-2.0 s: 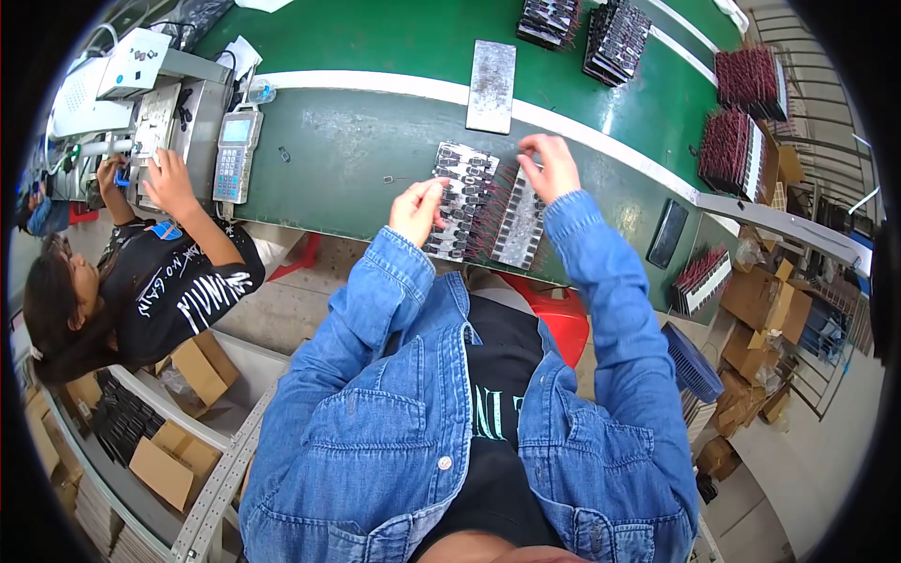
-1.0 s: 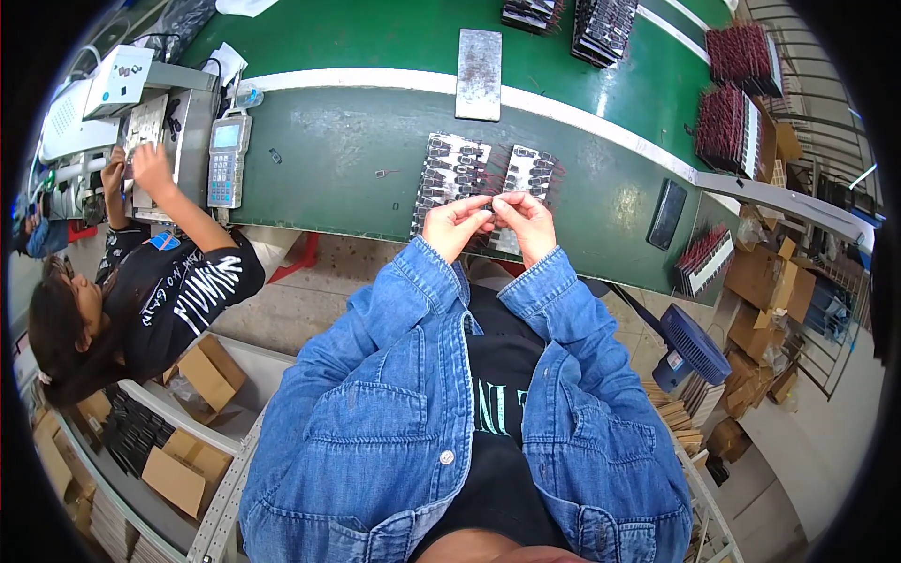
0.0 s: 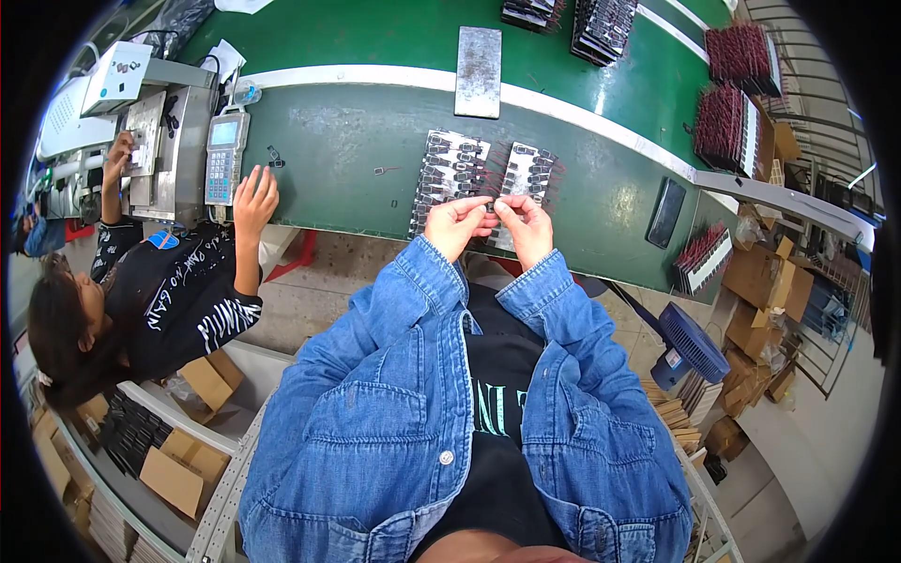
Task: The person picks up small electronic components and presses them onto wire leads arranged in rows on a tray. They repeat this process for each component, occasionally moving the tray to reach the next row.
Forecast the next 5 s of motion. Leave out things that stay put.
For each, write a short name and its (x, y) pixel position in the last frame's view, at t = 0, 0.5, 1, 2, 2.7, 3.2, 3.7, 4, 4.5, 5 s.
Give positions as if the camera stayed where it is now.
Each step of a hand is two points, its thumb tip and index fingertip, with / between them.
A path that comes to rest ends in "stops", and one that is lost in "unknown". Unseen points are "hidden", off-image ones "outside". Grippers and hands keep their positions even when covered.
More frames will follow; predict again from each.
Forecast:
small black wired component: (490, 205) (491, 207) (492, 211) (494, 213) (492, 210) (527, 160) (523, 157) (527, 156) hidden hidden
left hand: (481, 209)/(489, 199) (481, 211)/(488, 203) (483, 213)/(488, 206) (487, 215)/(490, 210) (488, 216)/(488, 209) (484, 220)/(486, 208) (486, 227)/(490, 218) (482, 226)/(487, 219) (337, 176)/(338, 173) (282, 161)/(278, 174)
right hand: (500, 205)/(500, 203) (501, 208)/(501, 206) (500, 211)/(501, 209) (502, 220)/(506, 213) (499, 217)/(498, 208) (528, 164)/(534, 163) (523, 161)/(529, 159) (528, 161)/(531, 159) (523, 172)/(524, 164) (520, 174)/(519, 169)

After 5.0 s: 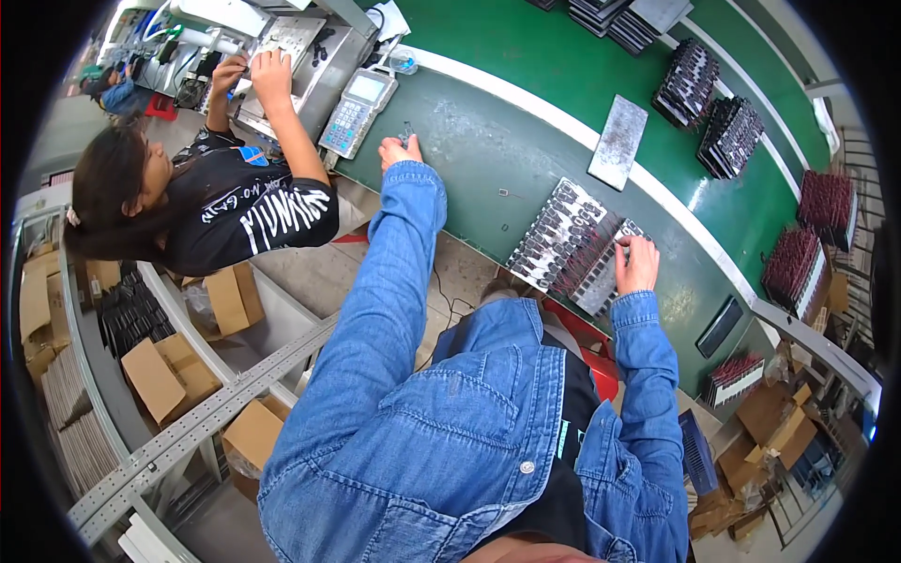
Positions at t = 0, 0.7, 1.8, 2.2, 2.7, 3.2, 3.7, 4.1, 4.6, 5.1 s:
small black wired component: (404, 141) (581, 256) (592, 266) (583, 273) (585, 276) (583, 282) (583, 285) (587, 279) stops
left hand: (411, 140)/(401, 150) (567, 266)/(571, 250) (573, 268)/(578, 258) (567, 271)/(568, 272) (569, 273)/(567, 274) (569, 277)/(566, 275) (571, 279)/(572, 276) (571, 282)/(575, 272) (568, 281)/(573, 271) (571, 275)/(576, 268)
right hand: (621, 248)/(622, 243) (586, 259)/(585, 254) (589, 268)/(588, 263) (578, 275)/(579, 271) (586, 276)/(588, 274) (579, 284)/(582, 281) stops

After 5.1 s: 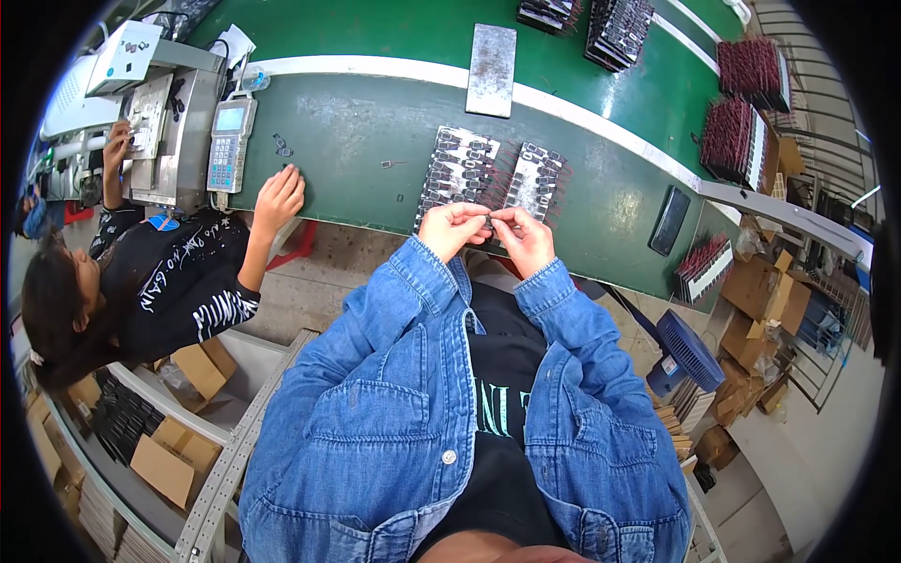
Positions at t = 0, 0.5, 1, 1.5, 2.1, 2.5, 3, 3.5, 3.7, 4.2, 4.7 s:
small black wired component: (490, 217) (484, 215) (486, 212) (492, 211) (532, 166) (531, 168) (555, 184) stops
right hand: (496, 225)/(497, 217) (492, 225)/(496, 215) (495, 217)/(498, 210) (499, 217)/(503, 210) (530, 172)/(535, 170) (531, 174)/(533, 170) (555, 180)/(553, 173) (556, 215)/(547, 193) (555, 214)/(547, 191) (560, 213)/(551, 191) (554, 220)/(546, 199)

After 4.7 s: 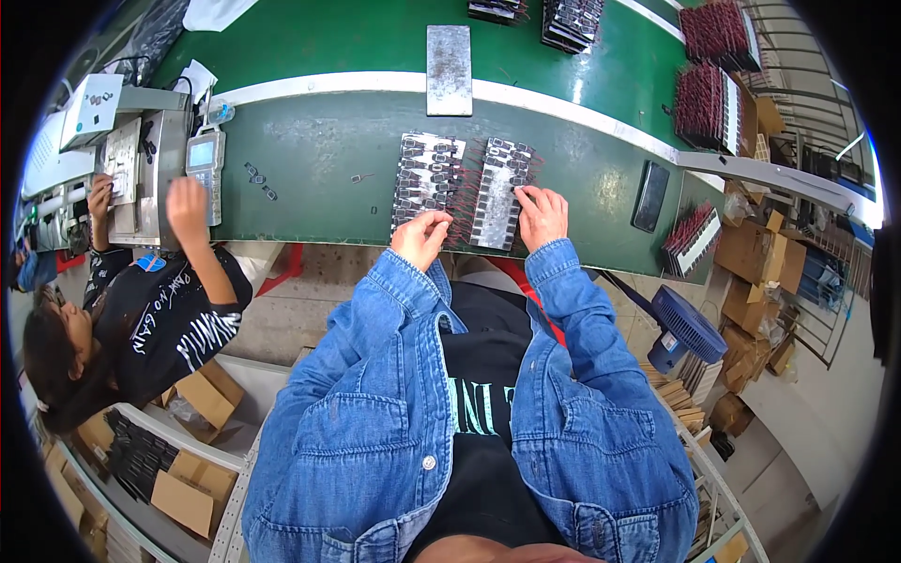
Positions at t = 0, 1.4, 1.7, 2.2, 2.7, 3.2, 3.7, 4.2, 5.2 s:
small black wired component: (517, 184) (518, 190) (521, 193) (497, 222) (493, 220) (519, 192) (517, 182) (508, 168) (508, 168)
left hand: (444, 225)/(447, 218) (446, 223)/(449, 216) (452, 223)/(455, 216) (487, 219)/(481, 225) (487, 226)/(482, 228) (474, 226)/(472, 223) (469, 228)/(468, 224) (350, 198)/(347, 196) (311, 198)/(299, 196)
right hand: (530, 211)/(519, 191) (524, 201)/(525, 192) (526, 201)/(526, 191) (499, 233)/(498, 227) (496, 231)/(495, 225) (520, 194)/(530, 196) (521, 185)/(526, 184) (500, 176)/(502, 171) (503, 176)/(504, 168)

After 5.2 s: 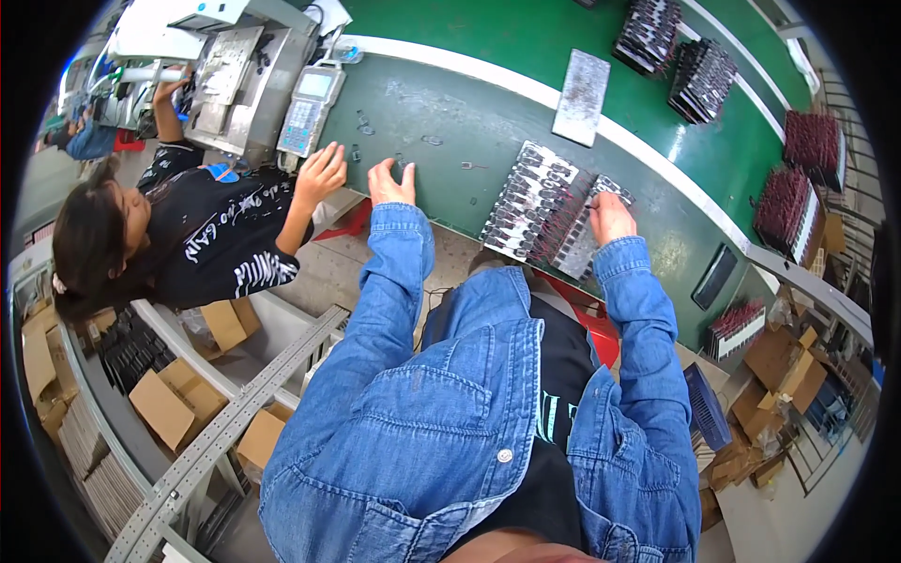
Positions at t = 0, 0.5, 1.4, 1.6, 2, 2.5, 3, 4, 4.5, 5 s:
small black wired component: (398, 159) (407, 158) (561, 220) (559, 221) (559, 227) (563, 234) (563, 231) (595, 205) hidden hidden
left hand: (406, 168)/(395, 162) (413, 167)/(402, 160) (549, 226)/(555, 210) (549, 228)/(556, 212) (549, 232)/(555, 217) (554, 238)/(561, 224) (555, 235)/(561, 225) (547, 233)/(552, 227) (433, 161)/(432, 153) (433, 146)/(434, 138)
right hand: (594, 210)/(597, 203) (606, 223)/(609, 218) (570, 220)/(569, 214) (567, 225)/(568, 219) (569, 229)/(568, 225) (575, 236)/(571, 232) (563, 237)/(566, 223) (592, 209)/(596, 207) (585, 217)/(589, 214) (592, 221)/(595, 214)

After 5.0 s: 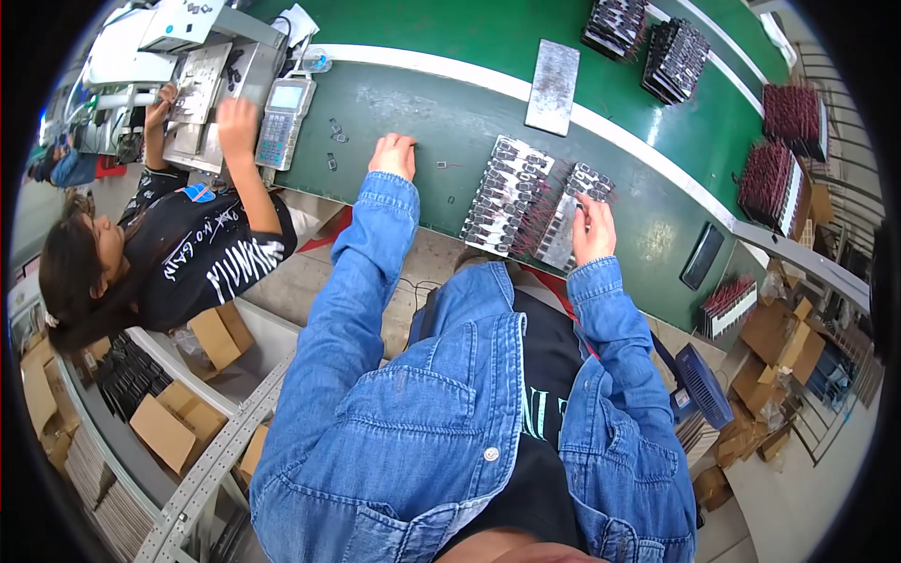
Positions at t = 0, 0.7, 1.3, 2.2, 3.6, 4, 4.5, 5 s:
small black wired component: (412, 142) (540, 217) (538, 218) (534, 220) (538, 224) (541, 227) stops
left hand: (412, 148)/(413, 139) (522, 217)/(529, 206) (519, 223)/(532, 210) (522, 225)/(530, 216) (524, 228)/(535, 214) (528, 229)/(538, 216) stops
right hand: (577, 212)/(579, 205) (550, 211)/(546, 207) (541, 219)/(541, 216) (544, 220)/(541, 218) (540, 227)/(543, 219) stops

